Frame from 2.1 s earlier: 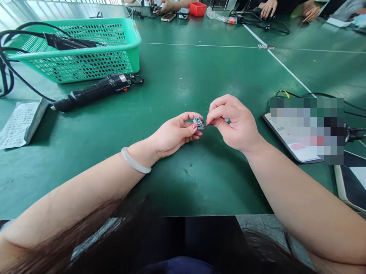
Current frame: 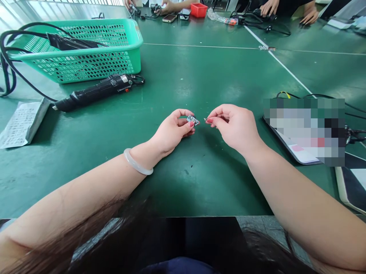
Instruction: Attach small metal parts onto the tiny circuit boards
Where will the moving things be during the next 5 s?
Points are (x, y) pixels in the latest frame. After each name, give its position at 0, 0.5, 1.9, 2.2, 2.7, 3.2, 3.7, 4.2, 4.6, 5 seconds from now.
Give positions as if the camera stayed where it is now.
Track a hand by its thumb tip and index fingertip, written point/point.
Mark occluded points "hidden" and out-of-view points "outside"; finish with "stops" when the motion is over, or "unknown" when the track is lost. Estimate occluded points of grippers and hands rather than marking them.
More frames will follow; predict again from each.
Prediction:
tiny circuit board: (193, 120) (202, 132) (196, 120) (195, 120) (195, 120) (194, 120) (195, 120) (195, 120) (190, 122) (171, 123)
small silver metal clip: (206, 120) (205, 132) hidden hidden hidden hidden hidden hidden hidden hidden
left hand: (196, 123)/(192, 117) (206, 136)/(204, 129) (203, 124)/(192, 117) (199, 125)/(191, 117) (197, 125)/(190, 119) (196, 125)/(188, 118) (196, 126)/(186, 119) (200, 124)/(188, 117) (195, 118)/(198, 118) (176, 124)/(180, 122)
right hand: (209, 119)/(206, 122) (210, 123)/(203, 132) (201, 124)/(198, 121) (201, 124)/(196, 120) (200, 124)/(195, 120) (200, 124)/(195, 121) (200, 125)/(195, 121) (200, 124)/(197, 122) (193, 128)/(195, 129) (197, 123)/(199, 117)

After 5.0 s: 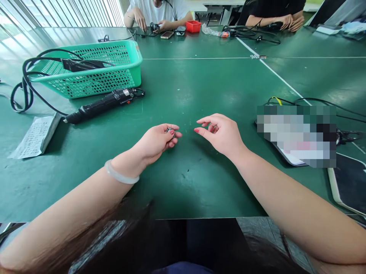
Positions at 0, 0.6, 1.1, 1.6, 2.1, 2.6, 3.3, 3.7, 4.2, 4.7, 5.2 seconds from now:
tiny circuit board: (169, 131) (127, 149) (90, 165) (91, 166) (92, 166) (91, 166) (89, 168) (118, 157) (191, 126) (183, 127) (184, 129)
left hand: (174, 132)/(177, 131) (88, 165)/(107, 153) (95, 163)/(100, 160) (91, 165)/(97, 162) (91, 166)/(97, 161) (89, 164)/(95, 161) (91, 167)/(96, 160) (121, 157)/(129, 159) (194, 125)/(201, 127) (186, 127)/(190, 122) (184, 128)/(192, 120)
right hand: (194, 130)/(195, 125) (195, 131)/(194, 130) (196, 130)/(194, 130) (196, 130)/(194, 130) (197, 130)/(194, 131) (197, 130)/(194, 131) (197, 130)/(194, 131) (196, 130)/(193, 132) (198, 129)/(194, 130) (188, 139)/(186, 139) (197, 130)/(197, 135)

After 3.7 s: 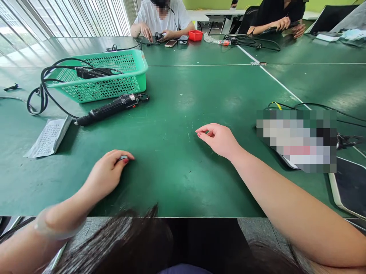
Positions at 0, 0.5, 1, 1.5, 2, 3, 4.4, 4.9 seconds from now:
tiny circuit board: (124, 158) (193, 129) (186, 130) (186, 131) (191, 129) (194, 132) stops
left hand: (127, 158)/(133, 160) (196, 128)/(202, 130) (188, 130)/(192, 125) (186, 131)/(193, 123) (189, 129)/(195, 122) (198, 135)/(205, 126) (196, 134)/(201, 121) (196, 134)/(201, 128)
right hand: (198, 133)/(195, 134) (199, 132)/(196, 133) (190, 141)/(188, 142) (198, 133)/(198, 138) (200, 129)/(198, 133) stops

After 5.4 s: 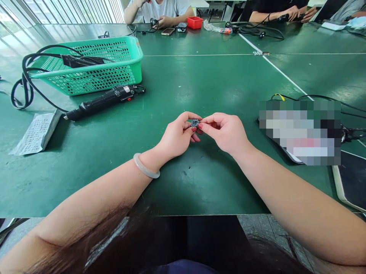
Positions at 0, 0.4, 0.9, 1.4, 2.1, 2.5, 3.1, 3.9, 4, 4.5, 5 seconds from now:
tiny circuit board: (195, 123) (195, 123) (195, 125) (195, 123) (197, 124) (197, 123) (196, 123) (178, 117) (177, 118) (182, 120) (186, 120)
small silver metal clip: hidden hidden hidden hidden hidden hidden hidden (185, 141) (186, 141) (194, 145) (194, 144)
left hand: (193, 128)/(200, 122) (193, 129)/(201, 121) (194, 131)/(202, 121) (194, 129)/(198, 121) (195, 130)/(197, 121) (194, 130)/(199, 121) (196, 127)/(197, 122) (179, 116)/(179, 114) (178, 115)/(178, 113) (181, 119)/(185, 114) (184, 120)/(187, 116)
right hand: (199, 125)/(197, 127) (200, 125)/(199, 127) (200, 125)/(199, 128) (199, 125)/(197, 128) (201, 124)/(199, 127) (200, 124)/(199, 127) (198, 124)/(198, 128) (187, 139)/(184, 139) (188, 139)/(186, 141) (197, 138)/(193, 141) (198, 137)/(195, 143)

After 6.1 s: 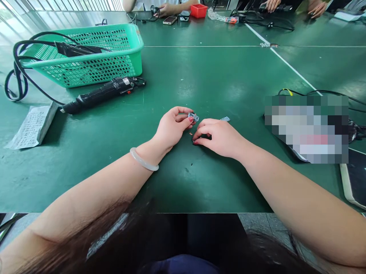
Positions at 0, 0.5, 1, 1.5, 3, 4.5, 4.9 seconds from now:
tiny circuit board: (193, 117) (200, 124) (203, 125) (201, 122) (188, 113) (199, 124) (201, 124)
left hand: (192, 118)/(192, 114) (199, 123)/(200, 120) (206, 123)/(205, 123) (203, 120)/(202, 119) (186, 112)/(185, 110) (197, 124)/(199, 122) (199, 121)/(200, 120)
right hand: (194, 140)/(193, 143) (209, 116)/(202, 125) (209, 116)/(199, 127) (210, 115)/(199, 124) (192, 133)/(188, 134) (203, 123)/(201, 129) (204, 120)/(204, 125)

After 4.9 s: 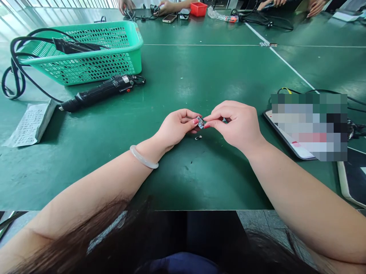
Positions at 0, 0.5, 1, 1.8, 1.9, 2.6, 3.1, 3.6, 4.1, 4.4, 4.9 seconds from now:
tiny circuit board: (201, 123) (194, 115) (194, 115) (199, 117) (199, 117) (201, 119) (208, 114) (205, 116) (207, 119) (204, 122) (204, 123)
left hand: (199, 119)/(200, 118) (192, 115)/(190, 113) (192, 115)/(190, 113) (200, 117)/(195, 116) (200, 118)/(195, 117) (200, 120)/(196, 118) (202, 139)/(201, 138) (199, 129)/(207, 132) (199, 120)/(204, 123) (200, 121)/(203, 120) (200, 123)/(202, 119)
right hand: (204, 118)/(204, 123) (200, 137)/(197, 139) (201, 132)/(199, 130) (205, 119)/(204, 123) (205, 118)/(203, 123) (200, 123)/(198, 118) (206, 120)/(207, 116) (206, 121)/(205, 119) (204, 124)/(204, 122) (200, 125)/(202, 126) (200, 126)/(203, 127)

